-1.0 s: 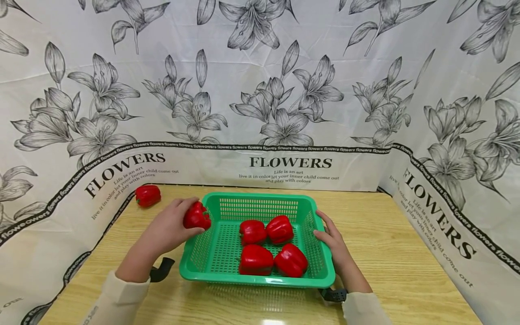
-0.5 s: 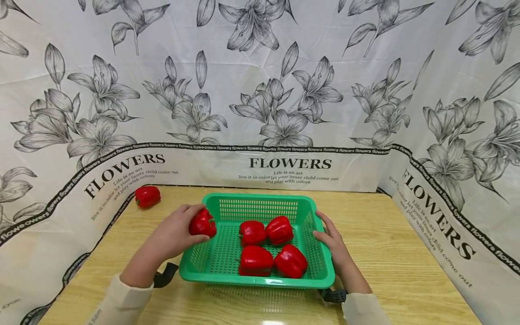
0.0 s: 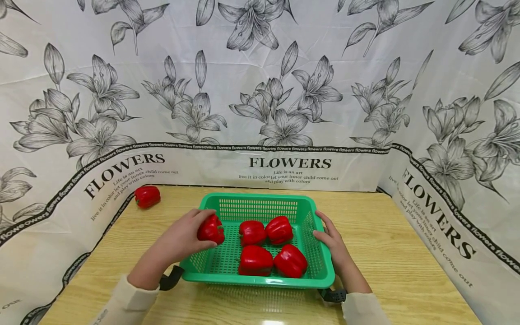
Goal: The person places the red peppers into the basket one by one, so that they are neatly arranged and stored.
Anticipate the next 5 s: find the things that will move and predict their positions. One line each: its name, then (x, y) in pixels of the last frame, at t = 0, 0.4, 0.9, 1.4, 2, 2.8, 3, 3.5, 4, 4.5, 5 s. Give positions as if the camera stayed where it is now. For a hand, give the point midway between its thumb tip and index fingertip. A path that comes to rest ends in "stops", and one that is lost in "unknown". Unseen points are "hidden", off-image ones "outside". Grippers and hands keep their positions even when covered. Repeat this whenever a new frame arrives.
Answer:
red bell pepper: (210, 230) (215, 236) (215, 242) (216, 247) (218, 252) stops
left hand: (225, 227) (229, 234) (230, 240) (231, 247) (232, 253) (235, 246) (234, 244) (231, 234) (227, 217) (215, 202) (201, 196)

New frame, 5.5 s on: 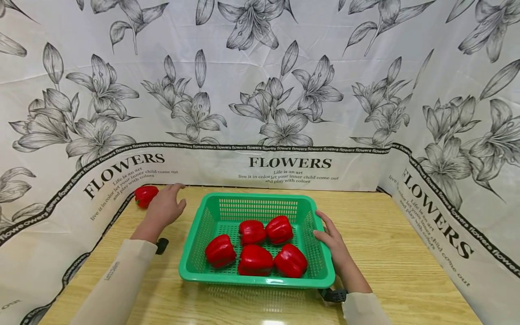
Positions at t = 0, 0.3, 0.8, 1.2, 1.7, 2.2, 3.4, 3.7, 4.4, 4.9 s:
left hand: (193, 193) (190, 191) (186, 189) (182, 188) (174, 189) (167, 191) (162, 194) stops

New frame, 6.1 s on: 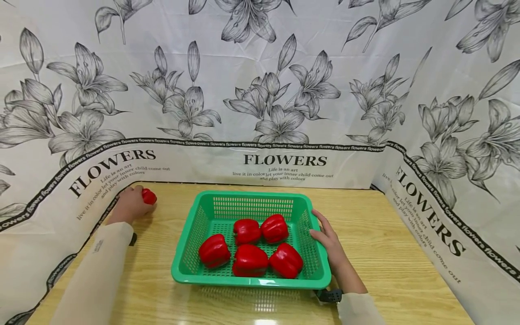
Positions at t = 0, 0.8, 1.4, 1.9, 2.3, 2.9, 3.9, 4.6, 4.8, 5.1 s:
red bell pepper: (145, 199) (157, 197) (167, 197) (172, 195) (176, 197) (192, 200) (213, 211) (218, 217) (218, 219) (219, 222)
left hand: (158, 197) (168, 196) (177, 195) (182, 194) (186, 195) (202, 197) (224, 209) (229, 217) (230, 219) (233, 221)

